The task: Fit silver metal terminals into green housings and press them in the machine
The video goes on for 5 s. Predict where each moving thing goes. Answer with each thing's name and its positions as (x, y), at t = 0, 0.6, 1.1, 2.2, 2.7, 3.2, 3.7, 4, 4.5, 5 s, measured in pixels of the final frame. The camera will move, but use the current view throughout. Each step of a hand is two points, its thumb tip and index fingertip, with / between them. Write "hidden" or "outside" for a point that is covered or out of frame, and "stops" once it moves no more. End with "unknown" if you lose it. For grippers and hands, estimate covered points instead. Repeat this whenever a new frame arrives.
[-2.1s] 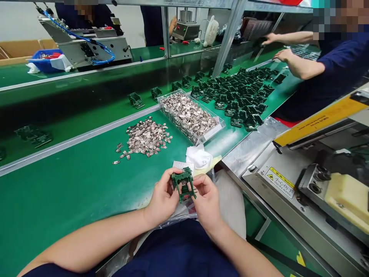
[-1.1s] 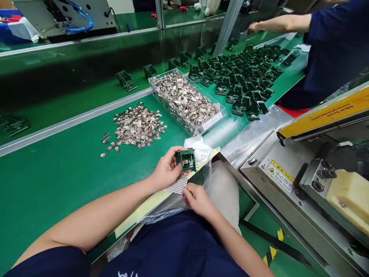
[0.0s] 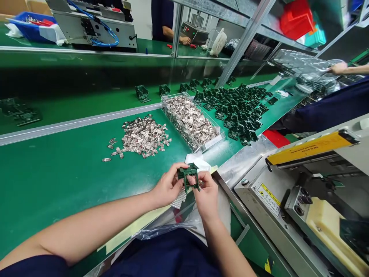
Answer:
green plastic housing: (189, 176) outside outside hidden hidden hidden hidden hidden hidden hidden
green plastic housing: (355, 235) (355, 235) (344, 218) (237, 203) (168, 108) (131, 93) stops
green plastic housing: (24, 115) (24, 115) (24, 115) (24, 115) (24, 115) (24, 115) (24, 115) (24, 115) (63, 112) (188, 166)
small silver metal terminal: hidden hidden hidden hidden hidden hidden (170, 141) (170, 143) (177, 152) (195, 173)
left hand: (187, 181)/(188, 168) (319, 240)/(339, 223) outside (241, 215)/(249, 200) (167, 111)/(166, 94) (125, 98)/(107, 88) (52, 117)/(21, 105) (65, 115)/(20, 96) (99, 124)/(75, 118) (192, 178)/(182, 160)
right hand: (192, 176)/(195, 182) outside outside unknown

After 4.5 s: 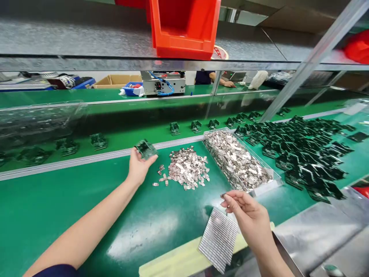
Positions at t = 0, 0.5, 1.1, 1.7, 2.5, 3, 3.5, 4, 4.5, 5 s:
green plastic housing: (145, 149) (230, 218) (228, 222) (228, 228) (237, 248) (236, 226) (233, 223) (234, 224) (234, 226) hidden
small silver metal terminal: (223, 196) (247, 230) (232, 233) hidden hidden hidden hidden hidden hidden hidden
left hand: (157, 155)/(144, 149) (243, 237)/(228, 207) (230, 228)/(226, 210) (230, 228)/(225, 215) (246, 254)/(236, 232) (245, 234)/(232, 214) (239, 227)/(231, 211) (235, 231)/(232, 213) (234, 232)/(233, 214) outside
right hand: (226, 196)/(224, 196) (248, 233)/(245, 235) (236, 230)/(232, 230) (234, 231)/(238, 235) (260, 264)/(258, 262) (231, 265)/(222, 275) (233, 268)/outside (239, 232)/(237, 236) (241, 230)/(243, 239) unknown

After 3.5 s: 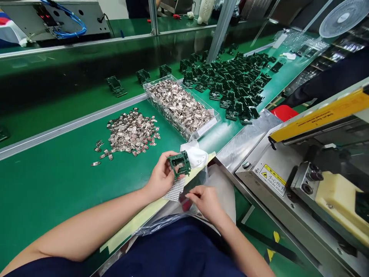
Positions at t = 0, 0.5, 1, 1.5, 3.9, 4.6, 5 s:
green plastic housing: (363, 204) (363, 204) (363, 204) (363, 204) (86, 92) (99, 91) (99, 91)
green plastic housing: (179, 164) (177, 165) (178, 166) (356, 259) hidden hidden hidden
green plastic housing: outside outside outside outside outside outside (43, 142)
small silver metal terminal: hidden hidden hidden hidden hidden (160, 134) (151, 132)
left hand: (182, 166)/(178, 155) (179, 169)/(178, 157) (178, 171)/(178, 158) (279, 217)/(292, 193) (93, 95)/(75, 85) (24, 130)/outside unknown
right hand: (187, 192)/(187, 198) (183, 169)/(181, 172) (184, 167)/(187, 172) (328, 274)/(355, 232) (183, 151)/(179, 148) (163, 133)/(164, 137) (149, 132)/(153, 134)

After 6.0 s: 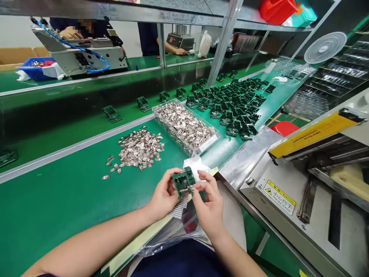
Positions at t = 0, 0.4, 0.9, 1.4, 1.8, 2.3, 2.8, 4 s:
green plastic housing: (184, 181) (184, 184) (183, 186) (183, 193) (188, 200) (181, 181) (185, 181) (182, 180)
left hand: (191, 193)/(183, 173) (187, 192)/(184, 176) (184, 190)/(182, 178) (185, 194)/(183, 183) (190, 202)/(188, 188) (183, 183)/(181, 171) (183, 186)/(184, 173) (180, 185)/(182, 172)
right hand: (194, 188)/(192, 191) (189, 188)/(189, 190) (187, 188)/(189, 189) (187, 194)/(192, 197) (195, 201)/(197, 201) (182, 208)/(182, 217) (182, 213)/(179, 223) (186, 183)/(184, 187)

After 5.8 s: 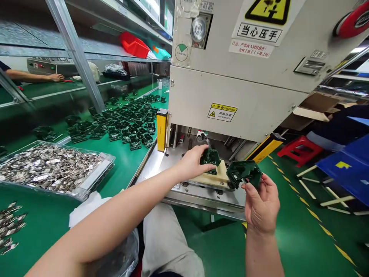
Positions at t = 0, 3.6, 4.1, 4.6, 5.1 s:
green plastic housing: (210, 158) outside stops
green plastic housing: hidden hidden (22, 254) (34, 254) (41, 254)
small silver metal terminal: hidden (26, 216) (67, 235) (50, 255) hidden
left hand: (215, 167)/(209, 146) outside (33, 264)/(19, 246) (33, 268)/(24, 248) (36, 262)/(37, 246)
right hand: (246, 182)/(259, 174) (21, 222)/(30, 210) (71, 234)/(67, 236) (59, 246)/(51, 251) (57, 245)/(52, 250)

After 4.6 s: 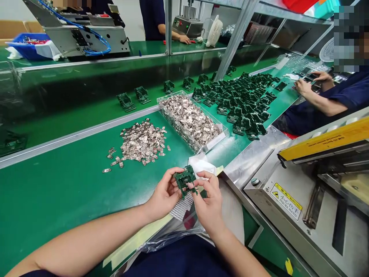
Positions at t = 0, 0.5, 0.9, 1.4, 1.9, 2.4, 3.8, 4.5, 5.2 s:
green plastic housing: (186, 180) (186, 181) (185, 184) (189, 195) (194, 201) (189, 184) (190, 185) (191, 188) outside
left hand: (187, 190)/(184, 172) (185, 186)/(183, 174) (185, 187)/(182, 175) (186, 197)/(186, 184) (192, 203)/(192, 189) (190, 187)/(187, 174) (185, 190)/(188, 176) (191, 193)/(190, 177) outside
right hand: (196, 186)/(192, 185) (194, 184)/(192, 185) (191, 186)/(191, 188) (193, 196)/(197, 201) (194, 204)/(200, 207) (186, 209)/(184, 217) (193, 187)/(192, 195) (203, 195)/(204, 186) unknown

